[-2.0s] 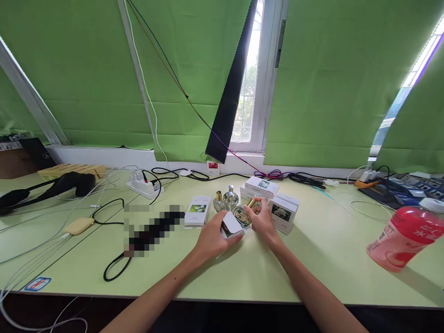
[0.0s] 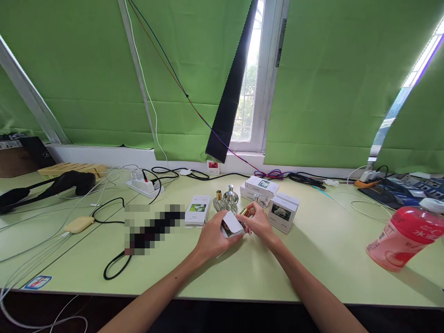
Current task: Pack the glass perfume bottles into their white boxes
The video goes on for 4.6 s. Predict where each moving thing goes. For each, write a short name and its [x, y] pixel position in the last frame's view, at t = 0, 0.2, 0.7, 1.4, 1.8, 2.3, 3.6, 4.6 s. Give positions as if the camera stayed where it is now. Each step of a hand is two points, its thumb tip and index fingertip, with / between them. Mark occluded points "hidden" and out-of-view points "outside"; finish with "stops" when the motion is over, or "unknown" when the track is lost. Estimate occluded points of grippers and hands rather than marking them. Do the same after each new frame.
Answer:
right hand: [236, 216]/[247, 210] [236, 216]/[247, 212] [236, 215]/[244, 216] [236, 215]/[242, 221] [235, 216]/[240, 222] [235, 216]/[236, 223] [238, 211]/[238, 220] [243, 202]/[241, 202]

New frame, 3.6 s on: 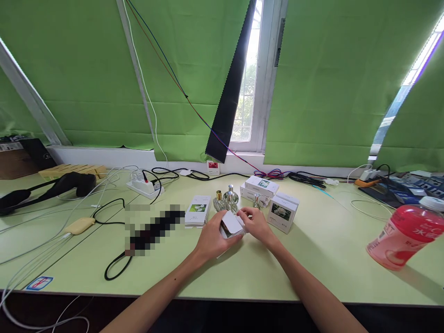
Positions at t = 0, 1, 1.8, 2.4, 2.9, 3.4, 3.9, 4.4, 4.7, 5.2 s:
left hand: [240, 234]/[232, 216] [241, 233]/[229, 209] [241, 237]/[227, 207] [238, 232]/[226, 206] [237, 230]/[229, 209] [237, 229]/[230, 208] [237, 229]/[229, 207] [236, 228]/[231, 212] stops
right hand: [238, 211]/[238, 219] [243, 202]/[240, 202] [235, 208]/[236, 205] [233, 212]/[235, 205] [232, 213]/[235, 205] [230, 218]/[234, 203] stops

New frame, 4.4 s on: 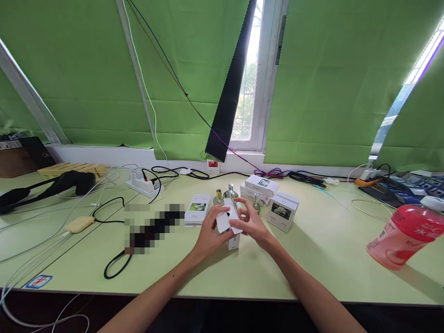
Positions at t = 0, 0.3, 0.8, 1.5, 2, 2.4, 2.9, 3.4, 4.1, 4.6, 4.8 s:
left hand: [236, 228]/[231, 211] [236, 227]/[232, 211] [236, 227]/[232, 211] [237, 225]/[231, 212] [233, 222]/[230, 212] [232, 221]/[228, 210] [230, 220]/[227, 207] [231, 220]/[224, 196] [231, 221]/[220, 196] [229, 221]/[234, 207] [224, 219]/[235, 208]
right hand: [229, 221]/[233, 202] [230, 219]/[233, 202] [230, 220]/[233, 202] [231, 217]/[232, 206] [233, 209]/[231, 207] [233, 210]/[231, 203] [232, 213]/[229, 208] [235, 208]/[230, 209] [236, 207]/[231, 210] [239, 203]/[234, 211] [239, 203]/[236, 211]

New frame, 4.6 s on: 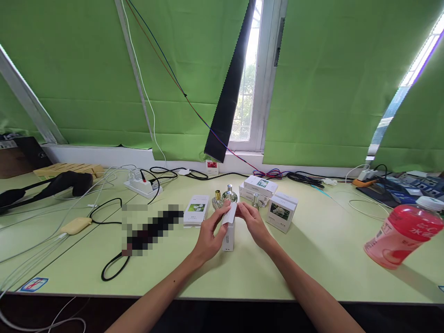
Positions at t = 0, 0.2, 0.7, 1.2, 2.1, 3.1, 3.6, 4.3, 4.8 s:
left hand: [228, 222]/[233, 208] [223, 220]/[234, 209] [219, 215]/[231, 210] [217, 214]/[226, 210] [222, 215]/[229, 210] stops
right hand: [238, 203]/[233, 212] [238, 204]/[235, 212] [236, 207]/[238, 213] [235, 208]/[238, 214] [236, 208]/[239, 215] [236, 208]/[240, 213] [236, 208]/[241, 214] [236, 207]/[241, 212] [236, 208]/[242, 208]

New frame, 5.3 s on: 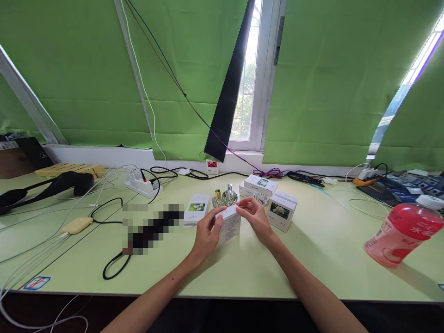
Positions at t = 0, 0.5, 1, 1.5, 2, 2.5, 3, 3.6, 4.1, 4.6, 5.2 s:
white perfume box: [229, 225] [229, 225] [229, 224] [228, 224] [230, 224] [234, 222] [239, 211] [244, 204] [243, 201] [245, 199] [245, 195]
left hand: [223, 215]/[228, 210] [223, 214]/[228, 210] [222, 214]/[228, 210] [222, 216]/[226, 209] [236, 230]/[234, 209] [236, 230]/[234, 206] [229, 225]/[229, 209] [229, 225]/[230, 214] [229, 226]/[233, 221] [226, 225]/[229, 225] [198, 223]/[201, 206]
right hand: [236, 207]/[241, 205] [235, 208]/[241, 206] [235, 208]/[239, 206] [236, 206]/[238, 205] [238, 204]/[239, 204] [230, 221]/[225, 212] [237, 211]/[228, 206] [244, 211]/[232, 201] [249, 215]/[232, 206] [253, 211]/[237, 205] [255, 212]/[239, 205]

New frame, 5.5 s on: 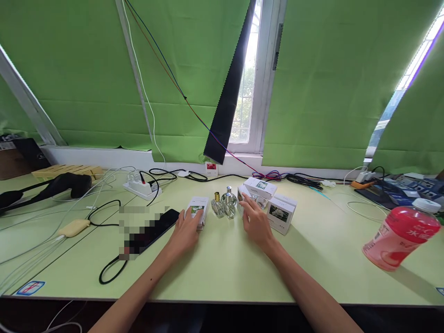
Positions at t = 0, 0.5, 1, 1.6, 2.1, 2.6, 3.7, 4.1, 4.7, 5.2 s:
white perfume box with green picture: [197, 212] [197, 212] [196, 214] [200, 223] [206, 232] [210, 233] stops
left hand: [189, 233]/[201, 212] [190, 225]/[201, 211] [189, 224]/[200, 216] [203, 224]/[208, 226] [218, 228]/[227, 223] [221, 244]/[225, 232] [214, 251]/[219, 234] [217, 248]/[221, 231] [225, 238]/[222, 231] [225, 241]/[222, 229]
right hand: [248, 213]/[236, 205] [241, 218]/[233, 215] [239, 222]/[232, 215] [236, 224]/[228, 210] [240, 228]/[226, 216] [239, 227]/[223, 214] [236, 231]/[225, 225] [233, 221]/[231, 208] [230, 218]/[229, 196] [228, 219]/[228, 200]

